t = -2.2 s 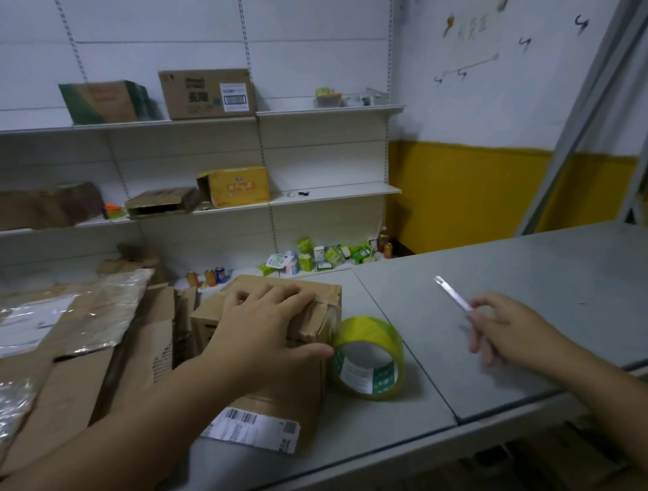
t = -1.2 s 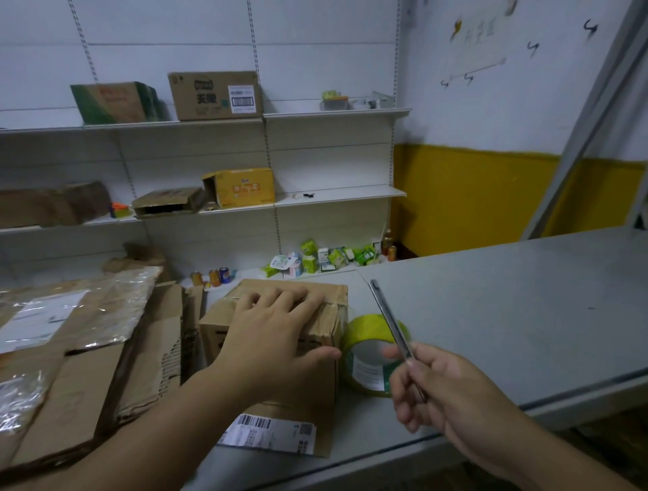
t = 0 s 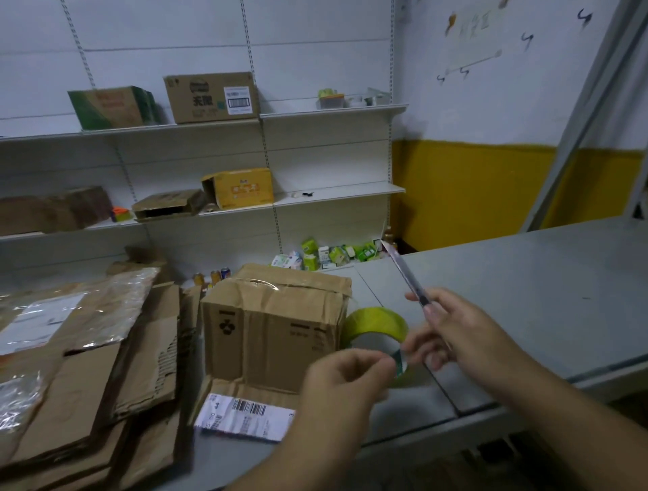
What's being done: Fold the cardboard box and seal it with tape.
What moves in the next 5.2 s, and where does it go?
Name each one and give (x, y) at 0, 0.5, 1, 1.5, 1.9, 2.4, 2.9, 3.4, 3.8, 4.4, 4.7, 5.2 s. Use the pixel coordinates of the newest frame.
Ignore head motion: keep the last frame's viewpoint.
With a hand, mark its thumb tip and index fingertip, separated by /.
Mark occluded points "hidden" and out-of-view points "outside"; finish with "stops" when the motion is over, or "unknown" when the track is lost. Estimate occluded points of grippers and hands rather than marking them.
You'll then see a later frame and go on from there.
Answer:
small brown cardboard box: (271, 339) (271, 339) (335, 320) (291, 318) (291, 318) (291, 318) (291, 318) (291, 318) (291, 318) (310, 317) (300, 319) (301, 310)
yellow-green tape roll: (375, 342) (380, 337) (330, 397) (290, 394) (288, 397) (286, 393) (284, 395) (283, 394) (285, 395) (281, 399) (275, 411) (279, 392)
slim silver utility knife: (413, 283) (388, 246) (306, 299) (313, 263) (309, 333) (313, 330) (295, 329) (299, 334) (312, 280) (300, 297) (299, 301) (411, 314)
left hand: (410, 366)/(402, 375) (369, 312)/(384, 325) (333, 351)/(343, 364) (302, 341)/(311, 362) (301, 339)/(313, 366) (297, 338)/(309, 365) (297, 341)/(308, 368) (297, 339)/(307, 364) (295, 341)/(306, 356) (293, 342)/(310, 367) (289, 373)/(302, 386) (291, 375)/(311, 376)
right hand: (421, 305)/(402, 303) (377, 271)/(384, 271) (288, 317)/(318, 295) (329, 262)/(323, 276) (337, 330)/(289, 299) (354, 341)/(301, 310) (322, 335)/(289, 316) (330, 341)/(281, 310) (322, 280)/(327, 292) (289, 316)/(301, 287) (292, 333)/(317, 321) (418, 313)/(422, 323)

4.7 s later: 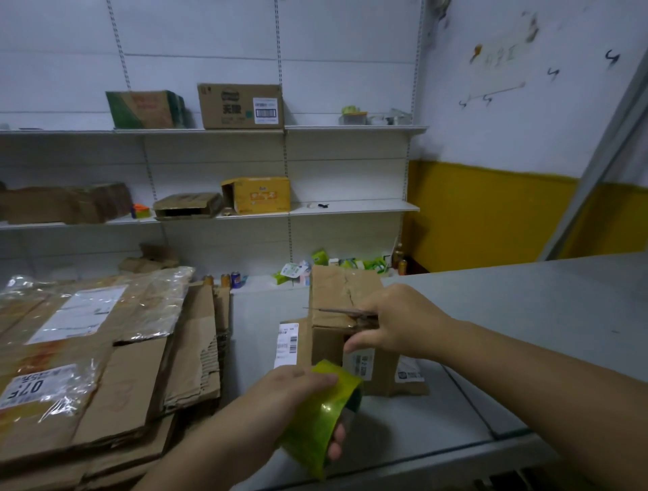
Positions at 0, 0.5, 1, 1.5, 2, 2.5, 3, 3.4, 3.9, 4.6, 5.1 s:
yellow-green tape roll: (324, 417) (332, 399) (375, 423) (373, 383) (372, 389) (372, 406) (370, 396) (365, 393) (368, 414) (363, 397) (365, 418)
slim silver utility knife: (349, 312) (442, 333) (468, 359) stops
left hand: (340, 381)/(345, 395) (347, 383)/(358, 386) (387, 452)/(378, 414) (370, 388)/(372, 339) (348, 393)/(349, 362) (348, 409)/(345, 395) (347, 403)/(348, 383) (345, 400)/(346, 365) (342, 417)/(341, 398) (330, 386)/(338, 358) (329, 381)/(330, 396)
right hand: (337, 342)/(360, 333) (448, 333)/(452, 343) (429, 400)/(421, 395) (355, 448)/(369, 436) (351, 453)/(362, 435) (343, 466)/(349, 440) (348, 458)/(346, 428) (340, 456)/(346, 436) (335, 472)/(340, 442) (341, 462)/(339, 426) (340, 485)/(361, 451)

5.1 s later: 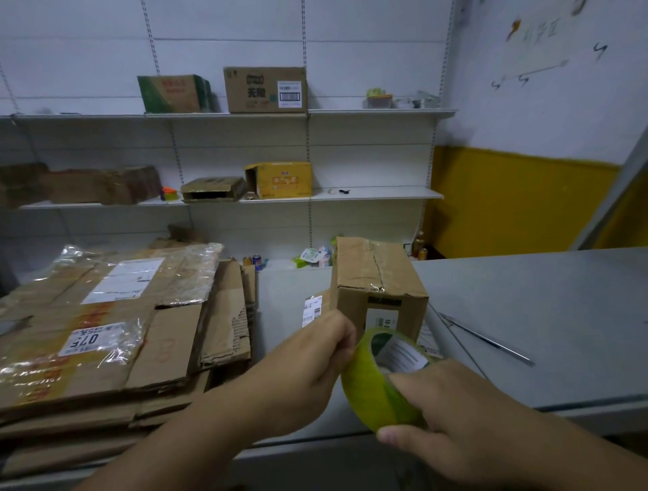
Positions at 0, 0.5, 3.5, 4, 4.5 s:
yellow-green tape roll: (387, 380) (396, 372) (471, 465) (536, 427) (589, 319)
left hand: (353, 346)/(354, 358) (370, 356)/(377, 332) (379, 203)/(388, 209) (323, 224)/(328, 231) (316, 272)/(323, 279)
right hand: (362, 435)/(382, 409) (367, 426)/(381, 399) (235, 453)/(229, 449) (460, 375)/(428, 376) (493, 302)/(503, 322)

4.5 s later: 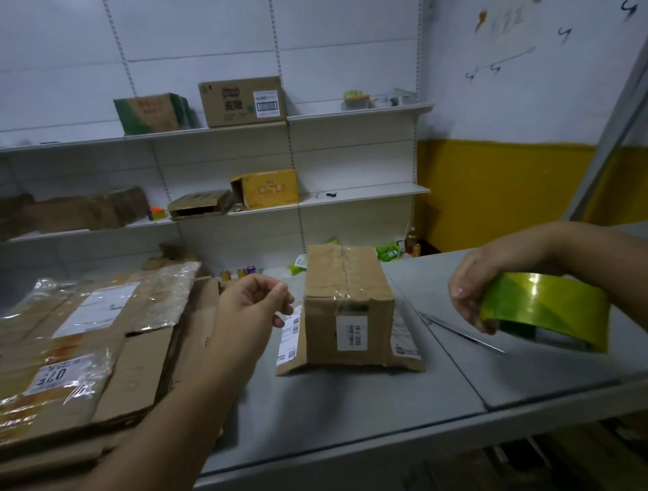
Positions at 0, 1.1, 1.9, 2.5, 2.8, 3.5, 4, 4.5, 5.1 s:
small brown cardboard box: (348, 307) (348, 306) (338, 298) (335, 296) (335, 296) (322, 287) (322, 287) (326, 303) (380, 310)
yellow-green tape roll: (545, 311) (449, 343) (468, 335) (444, 353) (422, 371) (403, 369) (380, 379) (352, 397) (324, 413)
slim silver utility knife: (464, 333) (464, 333) (464, 333) (464, 333) (464, 333) (464, 333) (433, 321) (266, 247) (300, 221)
left hand: (280, 285)/(287, 292) (304, 292)/(310, 280) (351, 294)/(355, 291) (360, 296)/(356, 289) (349, 306)/(359, 278) (401, 338)/(396, 333) (380, 332)/(386, 332) (366, 345)/(371, 350) (342, 383)/(346, 363)
right hand: (453, 302)/(467, 321) (399, 325)/(368, 295) (411, 314)/(408, 317) (391, 322)/(393, 327) (369, 334)/(374, 340) (443, 304)/(456, 300) (454, 328)/(460, 330) (286, 257)/(276, 257) (336, 227)/(343, 235)

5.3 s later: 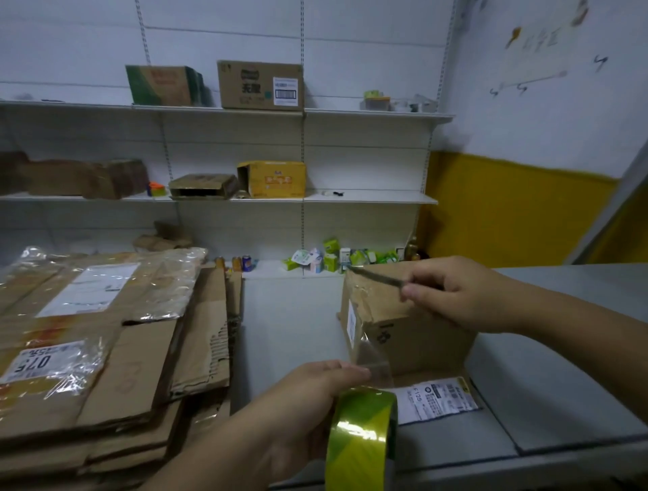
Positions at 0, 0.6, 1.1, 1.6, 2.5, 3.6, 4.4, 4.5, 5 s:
yellow-green tape roll: (361, 440) (360, 441) (359, 443) (350, 443) (352, 445) (451, 407) (522, 407) stops
slim silver utility knife: (390, 280) (377, 324) (369, 337) (378, 342) (362, 348) (469, 350) (515, 354) stops
left hand: (375, 380)/(378, 384) (369, 368)/(384, 380) (371, 374)/(380, 380) (362, 372)/(372, 375) (371, 373)/(380, 376) (402, 368)/(395, 340) (473, 376)/(453, 326) (462, 381)/(458, 323) (476, 371)/(481, 377)
right hand: (397, 290)/(400, 305) (389, 323)/(378, 322) (386, 338)/(363, 329) (420, 351)/(389, 339) (389, 352)/(377, 351) (435, 369)/(439, 373) (491, 371)/(478, 371) (494, 372)/(484, 372) (493, 370)/(472, 364)

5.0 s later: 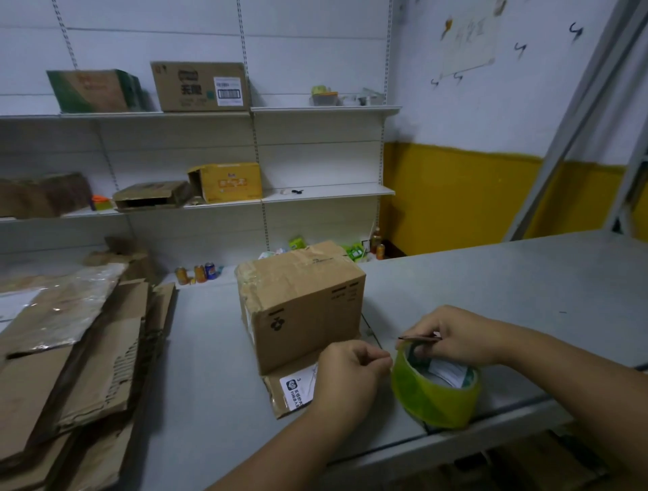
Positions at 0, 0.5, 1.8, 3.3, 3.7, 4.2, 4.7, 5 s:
small brown cardboard box: (302, 308) (302, 308) (302, 308) (277, 311) (274, 311) (275, 310) (279, 313) (279, 316)
yellow-green tape roll: (435, 385) (447, 378) stops
slim silver utility knife: (421, 338) (444, 279) (401, 326) (413, 377) stops
left hand: (391, 356)/(394, 362) (382, 362)/(386, 348) (260, 334)/(236, 289) (226, 348)/(229, 302) (222, 257)/(227, 251) (223, 257)/(218, 245) (252, 270)/(239, 252) (230, 261)/(244, 265)
right hand: (411, 353)/(391, 350) (424, 261)/(415, 284) (377, 346)/(378, 354) (379, 331)/(368, 315) (291, 249)/(292, 261) (300, 285)/(309, 260) (280, 266)/(294, 245) (286, 259)/(309, 245)

